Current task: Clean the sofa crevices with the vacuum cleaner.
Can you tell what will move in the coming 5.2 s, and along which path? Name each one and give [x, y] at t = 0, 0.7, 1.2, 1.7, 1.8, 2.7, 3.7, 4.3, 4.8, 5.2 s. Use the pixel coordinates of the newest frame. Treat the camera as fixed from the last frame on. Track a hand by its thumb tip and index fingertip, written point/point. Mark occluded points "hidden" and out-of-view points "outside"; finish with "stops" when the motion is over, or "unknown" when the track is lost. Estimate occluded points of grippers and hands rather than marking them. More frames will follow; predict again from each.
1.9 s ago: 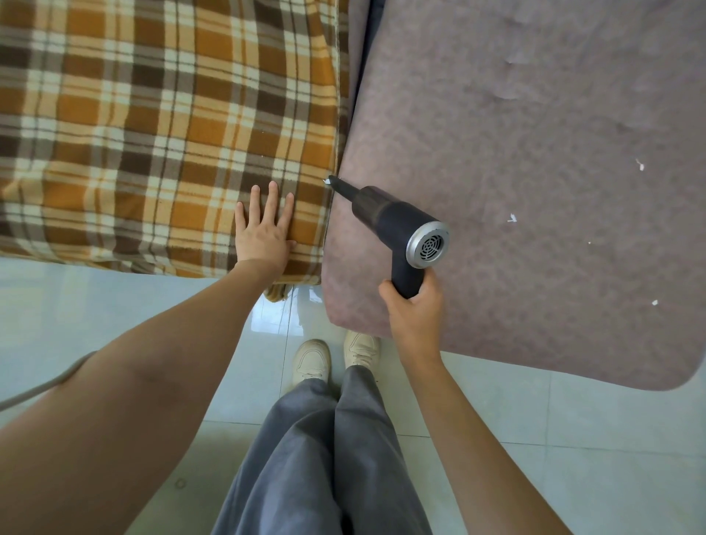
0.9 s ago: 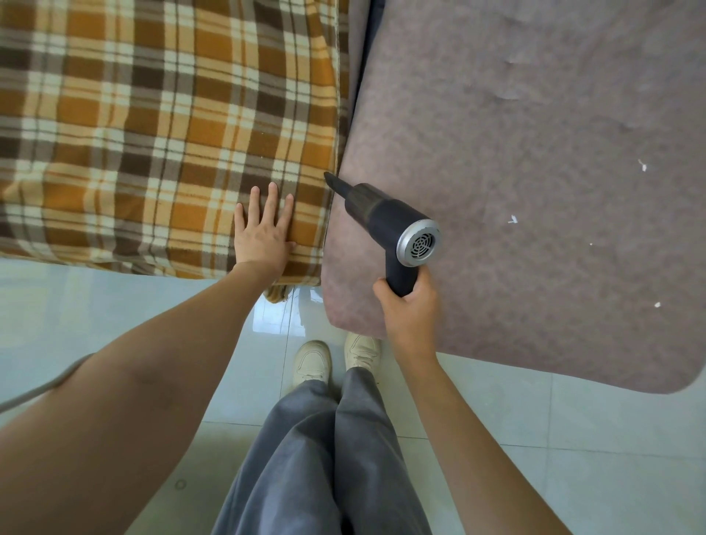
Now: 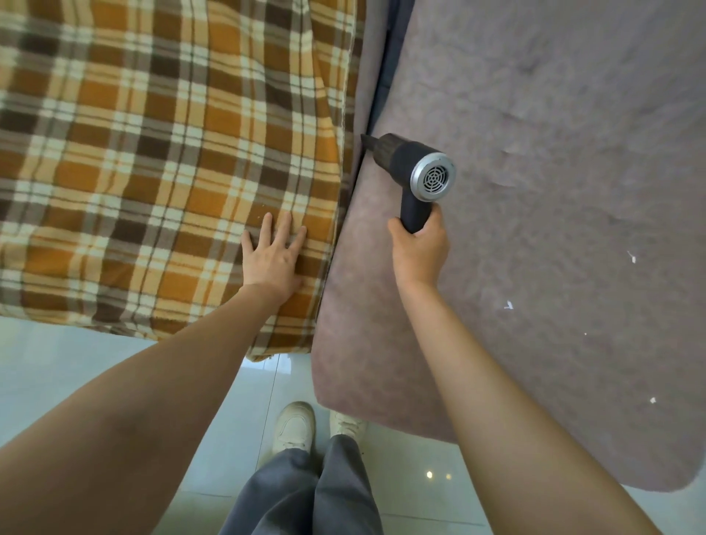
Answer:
black handheld vacuum cleaner: [410, 167] [406, 125] [402, 159] [390, 217] [391, 226] [402, 323] [411, 277] [416, 147] [415, 170] [423, 202]
left hand: [305, 273]/[302, 221] [310, 271]/[305, 218] [310, 272]/[305, 221] [296, 288]/[303, 245] [297, 293]/[302, 248] [294, 303]/[297, 259] [296, 304]/[301, 259] [303, 310]/[314, 238] [307, 311]/[318, 238] [307, 313]/[320, 238]
right hand: [393, 219]/[411, 210] [390, 171]/[407, 169] [383, 205]/[402, 203] [371, 265]/[390, 259] [369, 275]/[388, 268] [372, 377]/[386, 367] [381, 339]/[392, 326] [388, 200]/[400, 198] [383, 222]/[391, 211] [392, 255]/[403, 246]

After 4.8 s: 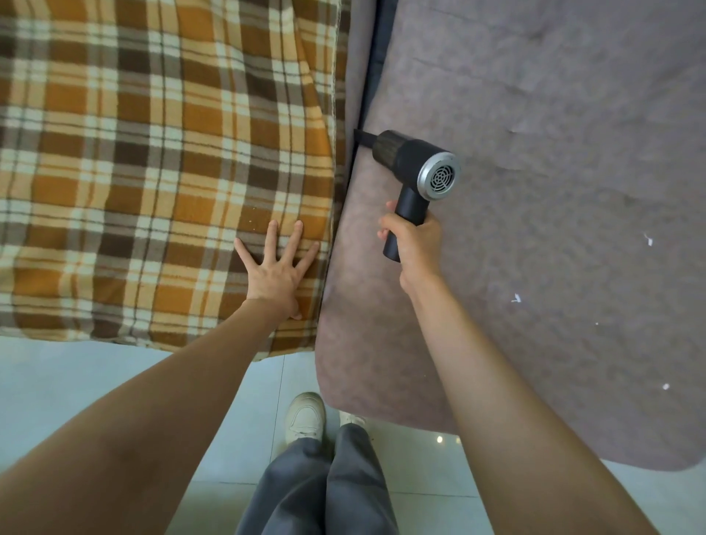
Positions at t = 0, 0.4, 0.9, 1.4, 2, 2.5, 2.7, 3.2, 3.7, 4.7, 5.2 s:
black handheld vacuum cleaner: [413, 164] [423, 201] [417, 268] [392, 329] [406, 284] [414, 174] [411, 159] [399, 209] [388, 296] [404, 205] [405, 165]
left hand: [308, 314]/[314, 238] [308, 316]/[317, 238] [301, 314]/[313, 250] [301, 312]/[308, 257] [296, 266]/[286, 229] [306, 212]/[295, 178] [305, 213]/[295, 178] [304, 212]/[294, 177] [305, 222]/[296, 186] stops
right hand: [380, 222]/[389, 210] [391, 258]/[403, 249] [384, 324]/[390, 314] [361, 392]/[370, 383] [372, 344]/[382, 333] [384, 234]/[392, 225] [381, 218]/[391, 209] [369, 263]/[379, 251] [349, 352]/[360, 350] [370, 259]/[380, 253] [377, 218]/[384, 215]

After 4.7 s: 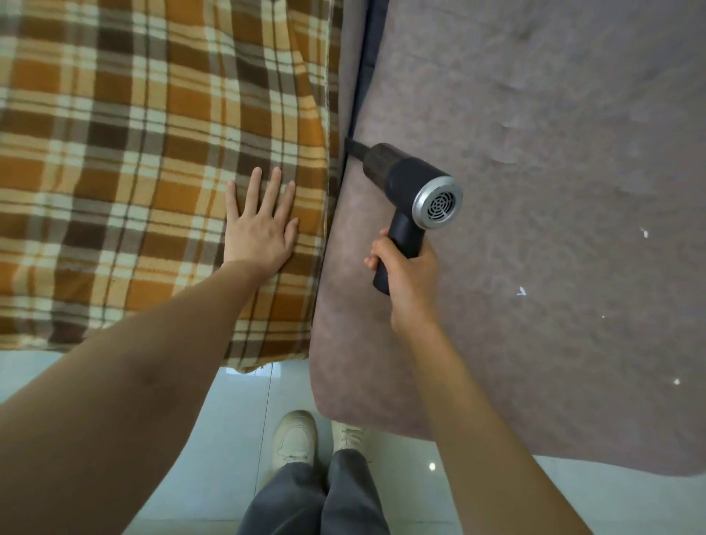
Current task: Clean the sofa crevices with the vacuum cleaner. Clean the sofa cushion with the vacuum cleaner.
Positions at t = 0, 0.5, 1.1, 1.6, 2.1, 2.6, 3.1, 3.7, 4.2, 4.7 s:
black handheld vacuum cleaner: [408, 183] [407, 144] [468, 189] [654, 198] outside outside outside outside outside outside
left hand: [296, 215]/[287, 179] [295, 215]/[286, 178] [332, 202]/[321, 166] [417, 221]/[398, 183] [511, 335]/[484, 299] [505, 356]/[478, 322] [503, 355]/[476, 321] [504, 357]/[478, 324] [506, 356]/[480, 323] [529, 347]/[510, 311]
right hand: [372, 243]/[383, 236] [378, 202]/[386, 197] [423, 263]/[436, 255] [586, 290]/[612, 281] outside outside [685, 459]/[702, 449] [685, 451]/[702, 441] outside [691, 394]/outside

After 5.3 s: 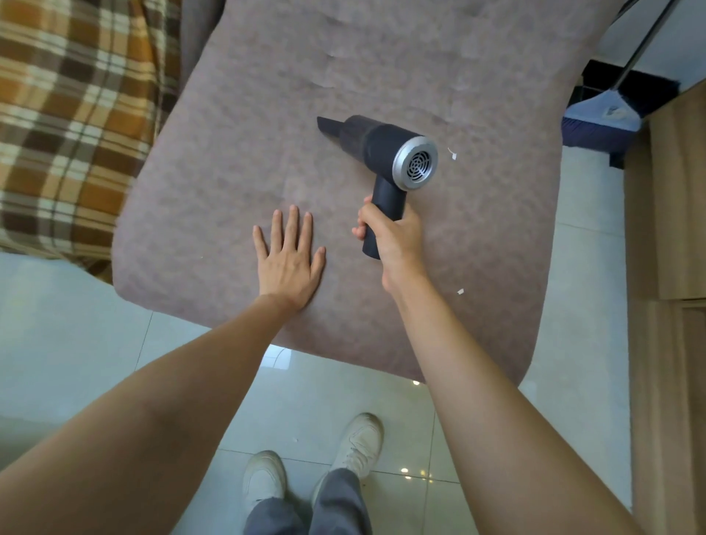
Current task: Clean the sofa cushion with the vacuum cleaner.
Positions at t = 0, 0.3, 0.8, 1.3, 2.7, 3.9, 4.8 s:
black handheld vacuum cleaner: [385, 150] [452, 181] [544, 207] [560, 207] [502, 248] [489, 306] [549, 330]
left hand: [319, 245]/[304, 212] [354, 242]/[344, 209] [385, 246]/[377, 212] [386, 247]/[377, 213] [353, 277]/[350, 243] [348, 283]/[346, 247] [353, 286]/[346, 249]
right hand: [361, 215]/[368, 205] [420, 246]/[427, 235] [496, 267]/[510, 258] [507, 266]/[525, 258] [454, 306]/[464, 296] [446, 362]/[455, 354] [501, 389]/[511, 373]

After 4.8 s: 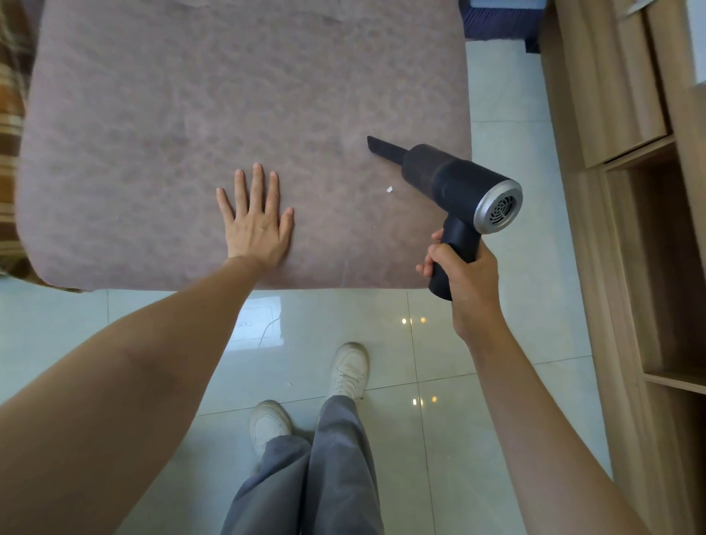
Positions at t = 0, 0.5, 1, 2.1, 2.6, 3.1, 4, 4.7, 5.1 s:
black handheld vacuum cleaner: [459, 185] [480, 222] [499, 265] [479, 279] [479, 293] [471, 313] [432, 249] [417, 216] [367, 206]
left hand: [287, 211]/[270, 176] [341, 217]/[333, 183] [341, 217]/[332, 182] [343, 218]/[333, 181] [336, 229]/[325, 193] [339, 240]/[327, 202] [312, 242]/[303, 204] [306, 236]/[293, 199] [256, 228]/[238, 194]
right hand: [429, 252]/[438, 238] [447, 289]/[452, 276] [464, 332]/[470, 317] [445, 344]/[453, 331] [442, 361]/[449, 349] [437, 380]/[441, 368] [405, 317]/[410, 305] [394, 284]/[404, 270] [354, 281]/[355, 266]

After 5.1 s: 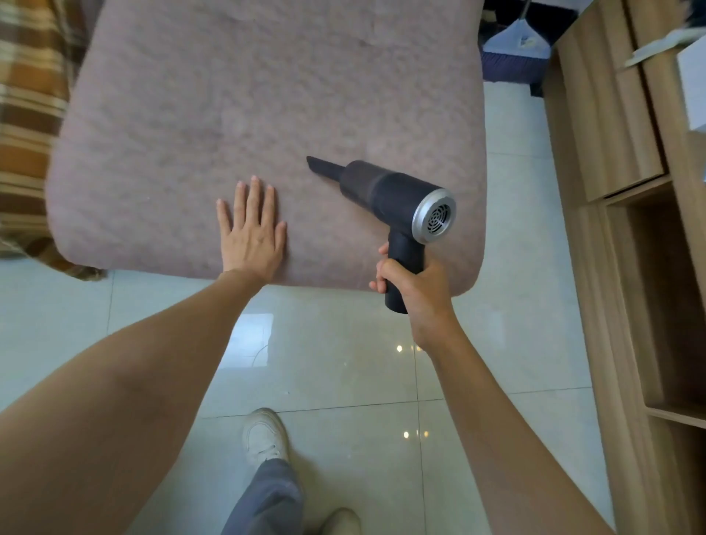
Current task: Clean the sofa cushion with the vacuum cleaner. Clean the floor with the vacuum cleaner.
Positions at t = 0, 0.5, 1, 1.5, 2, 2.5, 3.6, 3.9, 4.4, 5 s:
black handheld vacuum cleaner: [398, 199] [277, 208] [302, 193] [348, 262] [360, 425] [335, 438] [328, 465] [325, 459] [323, 460] [363, 458]
left hand: [280, 221]/[266, 187] [192, 223]/[166, 191] [195, 225]/[170, 192] [205, 259]/[187, 230] [218, 400]/[197, 365] [238, 444]/[225, 415] [251, 454]/[242, 432] stops
right hand: [380, 271]/[382, 257] [281, 286]/[277, 272] [298, 270]/[296, 255] [338, 346]/[337, 330] [355, 504]/[354, 489] [331, 489]/[331, 480] [325, 499]/[325, 493] [323, 493]/[323, 488] [322, 493]/[321, 487] [353, 483]/[356, 483]

